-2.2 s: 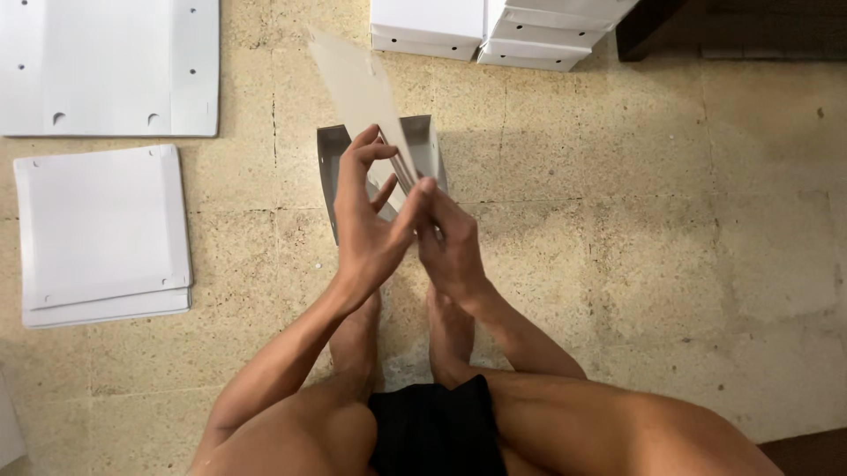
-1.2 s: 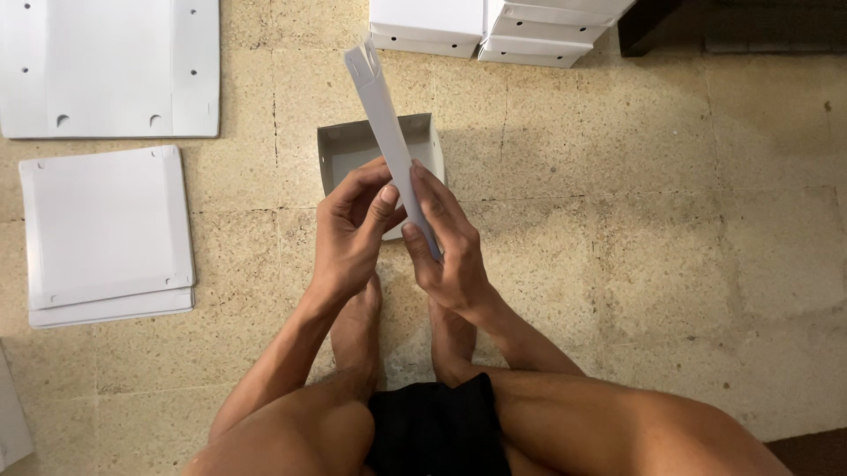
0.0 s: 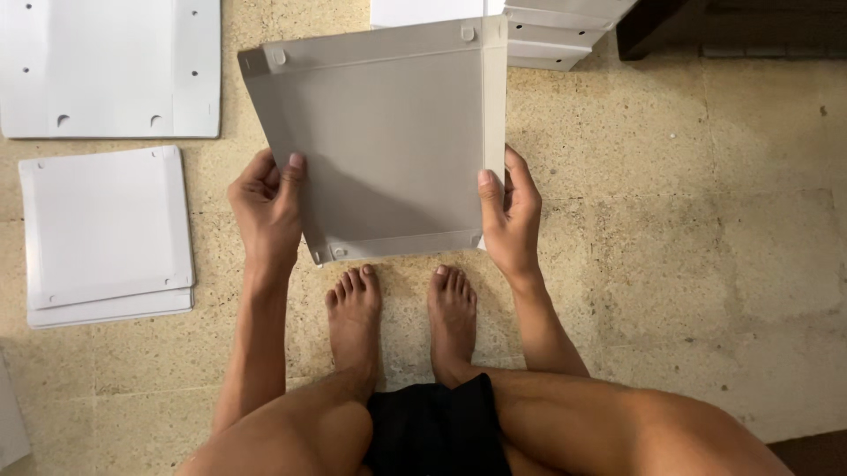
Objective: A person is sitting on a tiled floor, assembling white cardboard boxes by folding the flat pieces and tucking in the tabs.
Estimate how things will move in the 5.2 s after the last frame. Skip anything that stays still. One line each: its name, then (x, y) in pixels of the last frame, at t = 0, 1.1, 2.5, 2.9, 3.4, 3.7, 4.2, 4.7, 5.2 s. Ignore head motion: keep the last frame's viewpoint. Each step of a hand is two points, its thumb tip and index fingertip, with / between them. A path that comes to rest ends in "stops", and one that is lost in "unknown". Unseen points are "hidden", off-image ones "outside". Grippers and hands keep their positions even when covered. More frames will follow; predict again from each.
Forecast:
shallow cardboard box lid: (386, 143) (411, 188) (474, 144) (450, 167) (442, 188) (441, 184) (448, 172) (438, 180) (435, 165)
left hand: (291, 165)/(294, 158) (333, 178)/(345, 183) (331, 98)/(332, 92) (400, 85)/(407, 52) (407, 126)/(426, 117) (410, 119)/(427, 118) (439, 107)/(459, 110) (501, 216)/(498, 195) (475, 229)/(471, 225)
right hand: (485, 174)/(490, 143) (484, 172)/(477, 179) (573, 153)/(556, 151) (526, 154)/(507, 163) (527, 137)/(533, 116) (513, 150)/(524, 145) (509, 160)/(509, 156) (514, 195)/(512, 199) (481, 210)/(482, 214)

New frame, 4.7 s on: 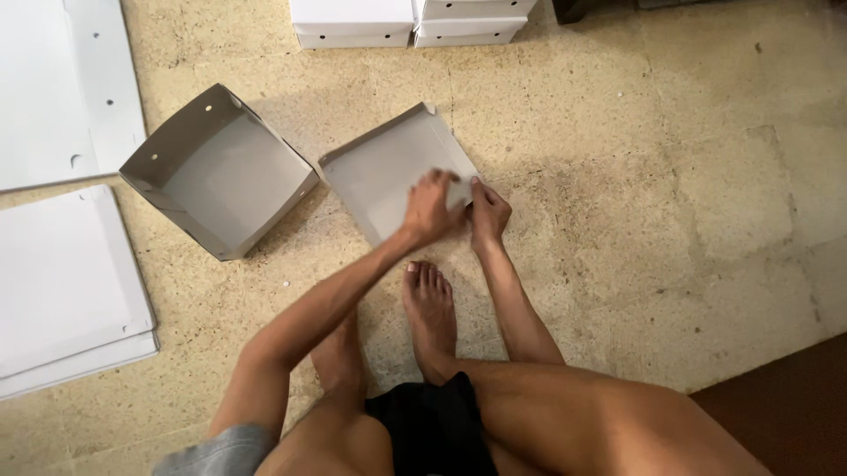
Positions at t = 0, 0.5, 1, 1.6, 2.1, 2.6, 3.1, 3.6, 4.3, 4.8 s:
shallow cardboard box lid: (394, 176) (389, 161) (381, 159) (372, 156) (366, 150) (365, 147) (362, 147) (358, 145) stops
left hand: (463, 204)/(458, 182) (440, 221)/(435, 217) (435, 219)/(427, 224) (419, 220)/(414, 224) (409, 216)/(410, 219) (408, 212)/(408, 214) (407, 210)/(408, 212) stops
right hand: (473, 181)/(473, 184) (442, 201)/(445, 204) (435, 211)/(434, 205) (421, 212)/(421, 217) (415, 213)/(416, 214) (411, 211)/(409, 211) (408, 208)/(408, 211) (409, 205)/(408, 202) stops

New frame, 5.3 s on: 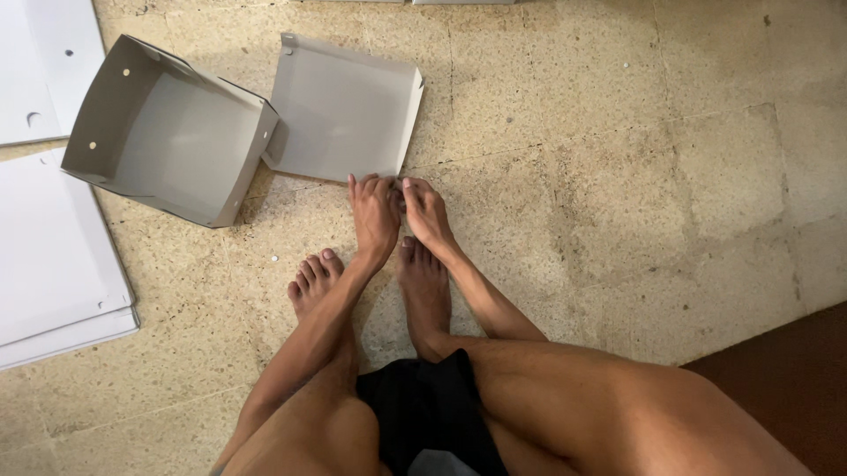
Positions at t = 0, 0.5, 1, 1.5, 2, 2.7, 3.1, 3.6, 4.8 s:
shallow cardboard box lid: (343, 110) (349, 115) (357, 160) (346, 184) (342, 186) (337, 184) (337, 185) (335, 186) (355, 168)
left hand: (396, 194)/(394, 184) (391, 196)/(386, 200) (398, 242)/(392, 245) (404, 144)/(400, 131) (406, 132)/(403, 125) (399, 133)/(399, 123) (399, 134)/(399, 123) (400, 135)/(400, 135) (438, 193)/(431, 189)
right hand: (406, 181)/(401, 184) (425, 176)/(412, 184) (429, 164)/(438, 158) (414, 149)/(413, 141) (409, 149)/(409, 139) (403, 133)/(401, 137) (403, 133)/(401, 137) (402, 134)/(403, 137) (441, 194)/(435, 170)

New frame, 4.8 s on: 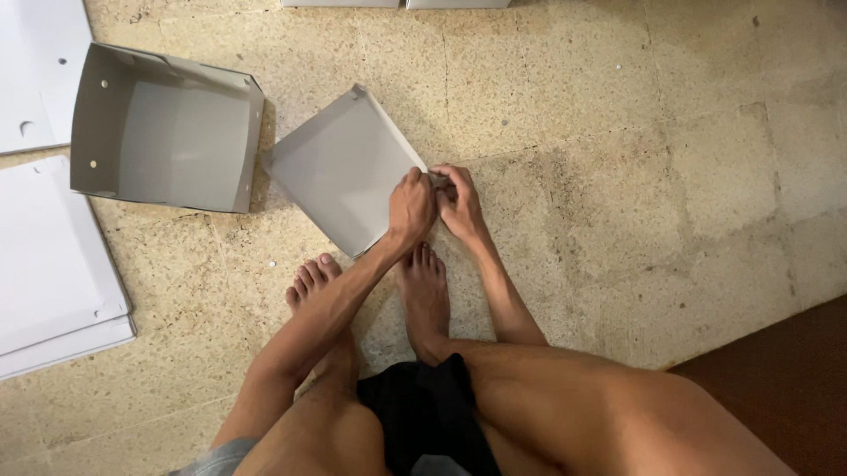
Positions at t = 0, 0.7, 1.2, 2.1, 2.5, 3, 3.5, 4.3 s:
shallow cardboard box lid: (351, 169) (380, 123) (375, 125) (369, 133) (368, 134) (371, 115) (363, 115) (351, 115)
left hand: (434, 193)/(427, 189) (324, 202)/(304, 169) (327, 191)/(326, 188) (325, 201)/(328, 201) (322, 200)/(326, 202) (316, 176)/(285, 162) (447, 165)/(434, 142) (417, 162)/(410, 170)
right hand: (437, 194)/(430, 170) (420, 198)/(420, 196) (425, 194)/(425, 191) (426, 196)/(425, 196) (425, 196)/(424, 197) (383, 220)/(386, 187) (460, 147)/(458, 139) (420, 158)/(418, 166)

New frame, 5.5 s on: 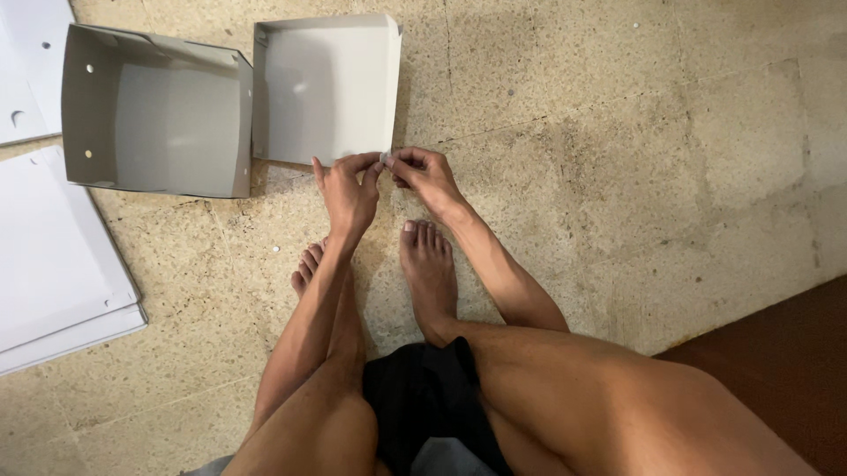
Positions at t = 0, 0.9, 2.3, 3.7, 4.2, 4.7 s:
shallow cardboard box lid: (326, 90) (326, 89) (400, 120) (407, 123) (407, 124) (410, 117)
left hand: (381, 164)/(385, 155) (378, 161)/(375, 155) (356, 196)/(350, 180) (353, 194)/(358, 184) (355, 194)/(359, 186) (352, 186)/(333, 171)
right hand: (385, 162)/(385, 162) (385, 168)/(378, 161) (365, 192)/(372, 193) (359, 192)/(366, 192) (358, 191)/(366, 191) (369, 190)/(360, 169)

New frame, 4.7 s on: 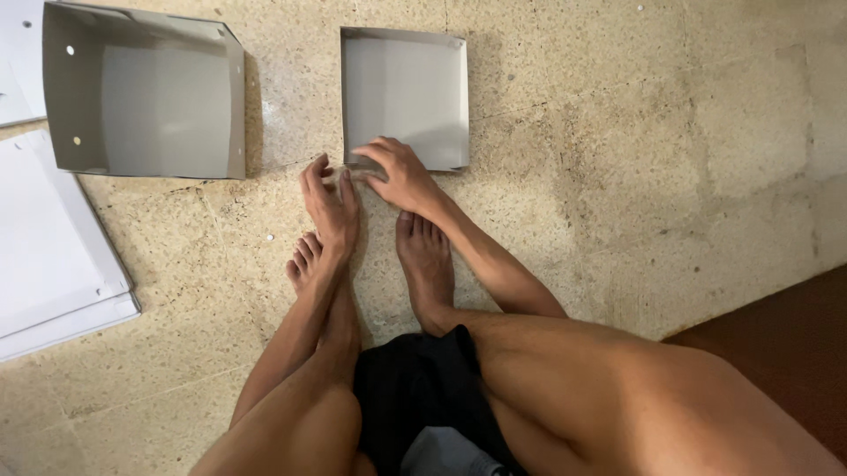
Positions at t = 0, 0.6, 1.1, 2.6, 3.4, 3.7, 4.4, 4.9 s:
shallow cardboard box lid: (405, 99) (400, 96) (364, 108) (338, 110) (341, 117) (339, 114) (336, 118) (334, 120)
left hand: (345, 171)/(325, 155) (462, 161)/(463, 155) (447, 144)/(449, 143) (426, 123)/(429, 118) (426, 125)/(427, 121) (421, 118)/(424, 114) (422, 123)/(422, 119) (417, 128)/(420, 123)
right hand: (363, 175)/(353, 153) (451, 170)/(447, 175) (447, 155)/(443, 161) (431, 125)/(429, 129) (432, 123)/(431, 128) (427, 113)/(428, 123) (423, 120)/(423, 124) (421, 122)/(418, 126)

